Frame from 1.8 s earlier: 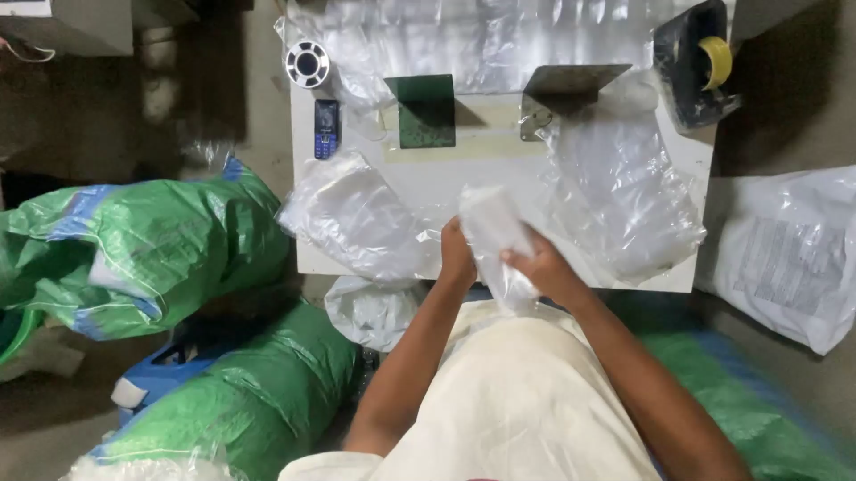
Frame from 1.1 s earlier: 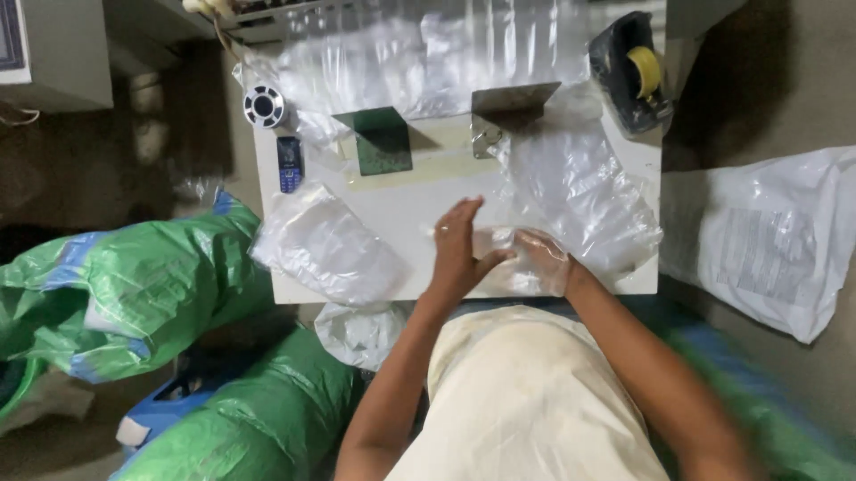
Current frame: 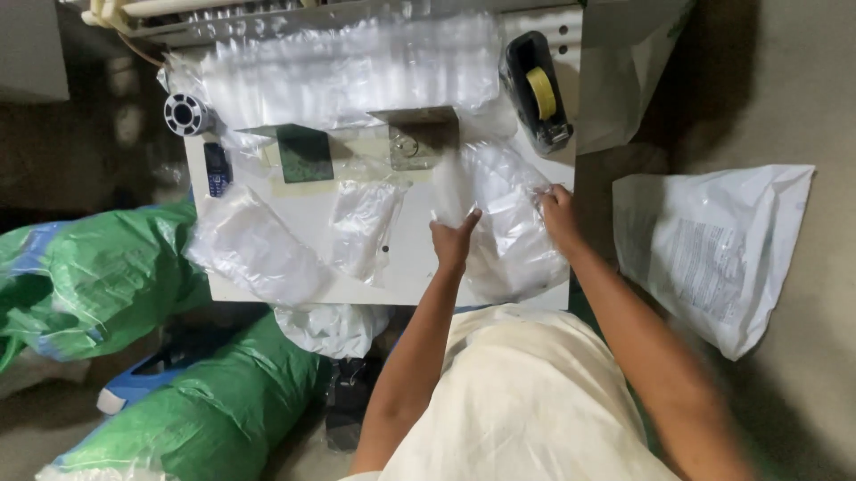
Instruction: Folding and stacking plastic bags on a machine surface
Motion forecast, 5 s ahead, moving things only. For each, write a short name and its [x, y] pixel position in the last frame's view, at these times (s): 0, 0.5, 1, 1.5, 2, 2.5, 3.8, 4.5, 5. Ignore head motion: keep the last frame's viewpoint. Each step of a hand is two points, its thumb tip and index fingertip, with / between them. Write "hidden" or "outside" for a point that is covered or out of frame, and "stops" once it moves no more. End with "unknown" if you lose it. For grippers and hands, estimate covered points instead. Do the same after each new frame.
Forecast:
small folded bundle of clear plastic bags: [364, 230] [364, 230] [364, 230] [364, 230] [364, 230] [382, 219] [392, 261] hidden hidden
stack of clear plastic bags: [506, 220] [515, 262] [484, 287] [466, 292] [398, 248] [451, 185] [393, 247] [437, 241] [438, 245]
left hand: [481, 209]/[446, 218] [505, 318]/[475, 260] [456, 317]/[455, 327] [446, 306]/[427, 278] [385, 236]/[385, 229] [365, 249]/[359, 253] [343, 263]/[302, 238] [295, 259]/[282, 253] [306, 266]/[296, 264]
right hand: [543, 196]/[539, 196] [557, 197]/[552, 185] [520, 287]/[512, 253] [515, 239]/[465, 266] [369, 269]/[389, 252] [459, 209]/[479, 189] [384, 259]/[397, 235] [405, 280]/[411, 253] [409, 285]/[414, 261]

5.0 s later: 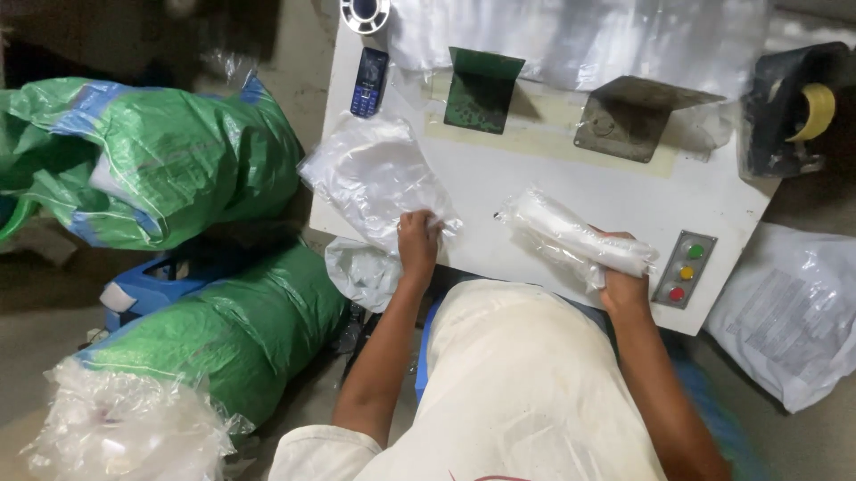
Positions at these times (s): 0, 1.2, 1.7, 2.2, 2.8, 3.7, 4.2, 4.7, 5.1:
stack of clear plastic bags: [575, 238] [628, 240] [656, 247] [688, 213] [704, 219] stops
stack of clear plastic bags: hidden [652, 45] [652, 45] [652, 45] [659, 46] outside [682, 279] [654, 275] [628, 227]
stack of clear plastic bags: hidden [476, 12] [476, 12] [476, 12] [498, 13] [553, 189] [556, 176] stops
single clear plastic bag: [395, 187] [548, 229] [623, 234] [667, 205] hidden hidden hidden hidden hidden
left hand: [441, 224]/[431, 218] [559, 213]/[551, 208] [688, 269]/[691, 261] [715, 219]/[721, 218] [449, 0]/[443, 33] [543, 145]/[532, 135] [621, 305]/[618, 310] [631, 269]/[599, 246] [635, 213]/[608, 214]
right hand: [559, 275]/[567, 251] [611, 275]/[620, 263] [651, 251]/[652, 240] [715, 233]/[718, 218] [730, 56]/[725, 72] outside [690, 283]/[698, 232] [659, 282]/[651, 279] [641, 255]/[642, 235]

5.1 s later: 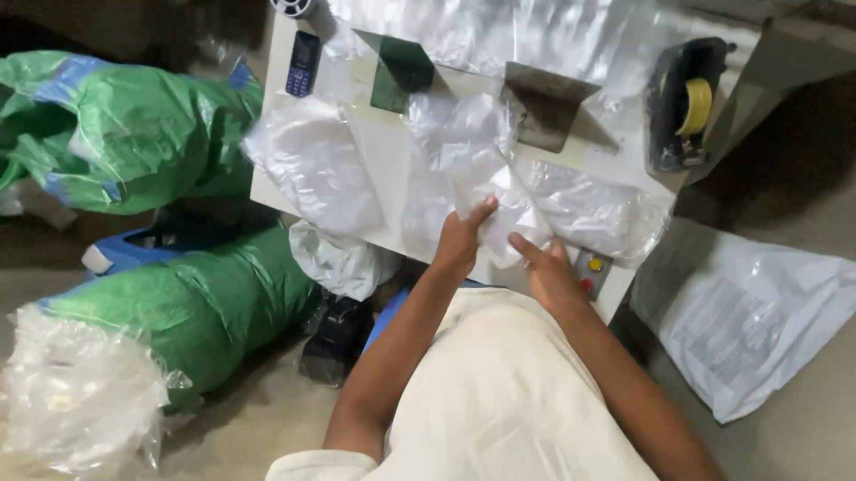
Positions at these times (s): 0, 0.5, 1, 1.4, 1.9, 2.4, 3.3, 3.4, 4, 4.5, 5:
stack of clear plastic bags: [498, 207] [525, 219] [481, 201] [418, 203] [445, 225] [456, 190] hidden hidden hidden [478, 238] hidden
stack of clear plastic bags: [448, 154] [448, 154] [448, 154] [448, 154] [448, 154] [448, 154] [462, 214] [461, 247] [470, 227] [518, 199] [465, 223]
single clear plastic bag: hidden [317, 177] [319, 179] [354, 199] [373, 191] [373, 187] [373, 180] stops
left hand: [502, 194]/[495, 197] [371, 221]/[356, 224] [352, 200]/[352, 205] [372, 179]/[369, 188] [425, 174]/[428, 191] [521, 233]/[523, 235] [417, 265]/[432, 260] [431, 250]/[430, 255] [446, 217]/[427, 195] [465, 240]/[458, 201] [451, 236]/[443, 210]
right hand: [504, 234]/[522, 219] [512, 233]/[530, 218] [476, 215]/[496, 201] [417, 224]/[430, 204] [456, 244]/[454, 228] [506, 230]/[498, 225] [488, 266]/[488, 235] [495, 253]/[500, 225] [489, 226]/[500, 225] [525, 228]/[552, 217] [479, 244]/[501, 224]

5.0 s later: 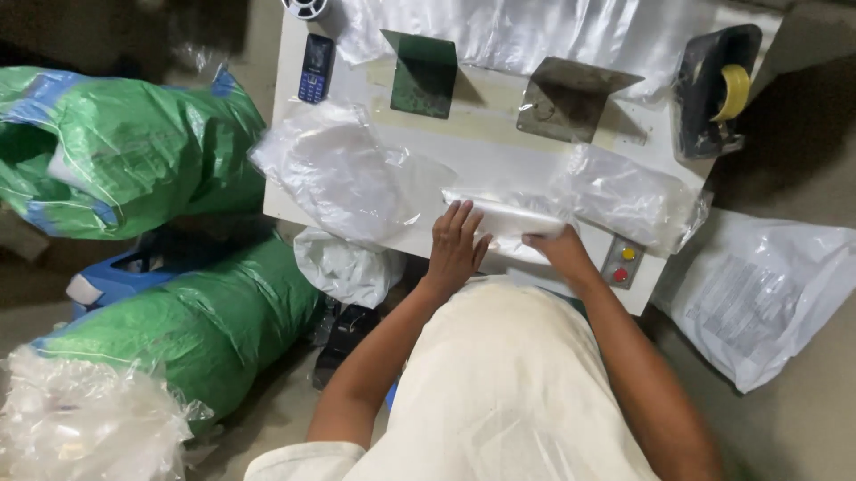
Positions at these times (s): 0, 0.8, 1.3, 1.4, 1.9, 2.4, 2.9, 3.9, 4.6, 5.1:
stack of clear plastic bags: [508, 223] [510, 223] [557, 231] [565, 230] [505, 239] [532, 235] [526, 214] [500, 202] [499, 231] [503, 237]
single clear plastic bag: [417, 184] [417, 184] [399, 181] [389, 176] [428, 198] [501, 238] [537, 201] hidden hidden hidden
left hand: [489, 237]/[481, 211] [487, 225]/[460, 185] [430, 198]/[426, 198] [426, 193]/[423, 205] [447, 208]/[444, 201] [490, 183]/[493, 192] [560, 220]/[558, 216] [495, 216]/[494, 206] [500, 216]/[500, 199] [508, 221]/[494, 214]
right hand: [516, 242]/[534, 220] [509, 232]/[529, 213] [572, 234]/[591, 219] [579, 233]/[600, 221] [551, 222]/[567, 208] [547, 242]/[549, 232] [545, 212]/[535, 214] [498, 242]/[513, 222] [509, 220]/[519, 205] [515, 222]/[519, 209]

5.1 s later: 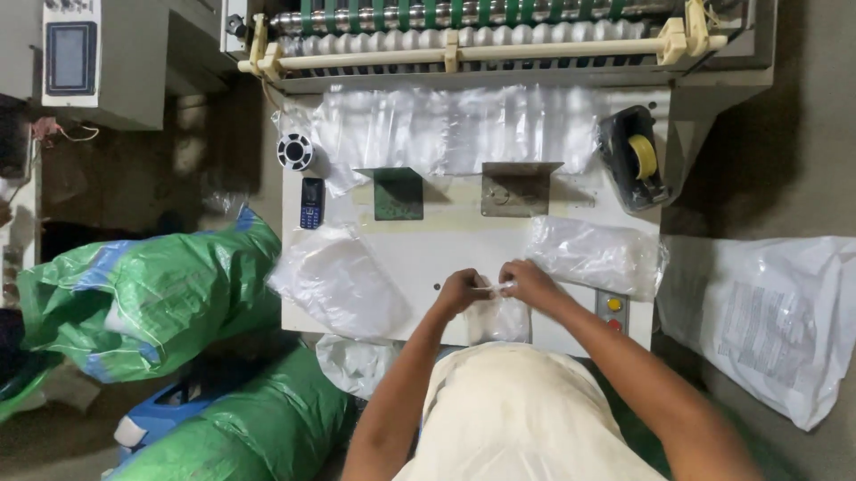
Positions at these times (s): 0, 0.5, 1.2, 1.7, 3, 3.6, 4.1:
stack of clear plastic bags: [595, 255] [595, 255] [595, 255] [561, 252] [510, 284] [511, 305] [513, 259]
stack of clear plastic bags: [498, 310] [484, 263] [491, 256] [447, 218] stops
left hand: [495, 296]/[482, 291] [484, 278]/[478, 276] [506, 280]/[508, 276] [437, 233]/[418, 222] [498, 278]/[497, 266] [500, 289]/[495, 276] [507, 271]/[504, 257]
right hand: [501, 296]/[502, 283] [644, 177]/[656, 189] [526, 266]/[532, 282] [580, 258]/[594, 250] [493, 322]/[486, 293] [515, 287]/[515, 274] [641, 172]/[652, 182]

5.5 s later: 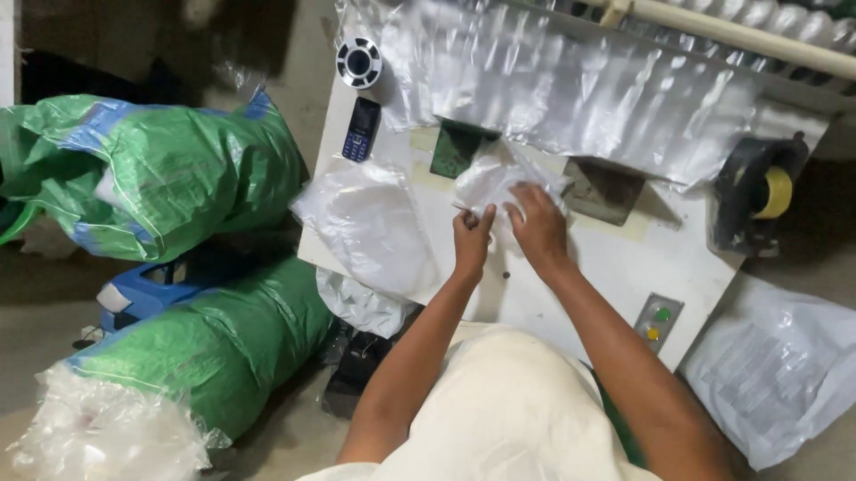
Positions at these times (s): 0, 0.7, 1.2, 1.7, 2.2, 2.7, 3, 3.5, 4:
stack of clear plastic bags: [498, 180] [511, 203] stops
stack of clear plastic bags: [461, 77] [461, 77] [486, 74] [394, 63] [589, 266] [604, 249] stops
stack of clear plastic bags: [642, 118] [642, 118] [655, 141] [794, 178] outside [637, 397] [611, 389] [623, 304] [569, 317]
left hand: [493, 205]/[472, 213] [451, 152]/[445, 149] [417, 32]/[420, 83] [404, 89]/[372, 77] [584, 228]/[577, 213] [576, 407]/[580, 405] [587, 403]/[561, 327] [626, 331]/[587, 302] [490, 297]/[489, 295]
right hand: [506, 205]/[509, 188] [557, 196]/[560, 193] [711, 152]/[701, 169] [770, 206]/[829, 216] outside [658, 410]/[649, 371] [629, 380]/[598, 375] [611, 319]/[608, 310] [557, 330]/[570, 310]

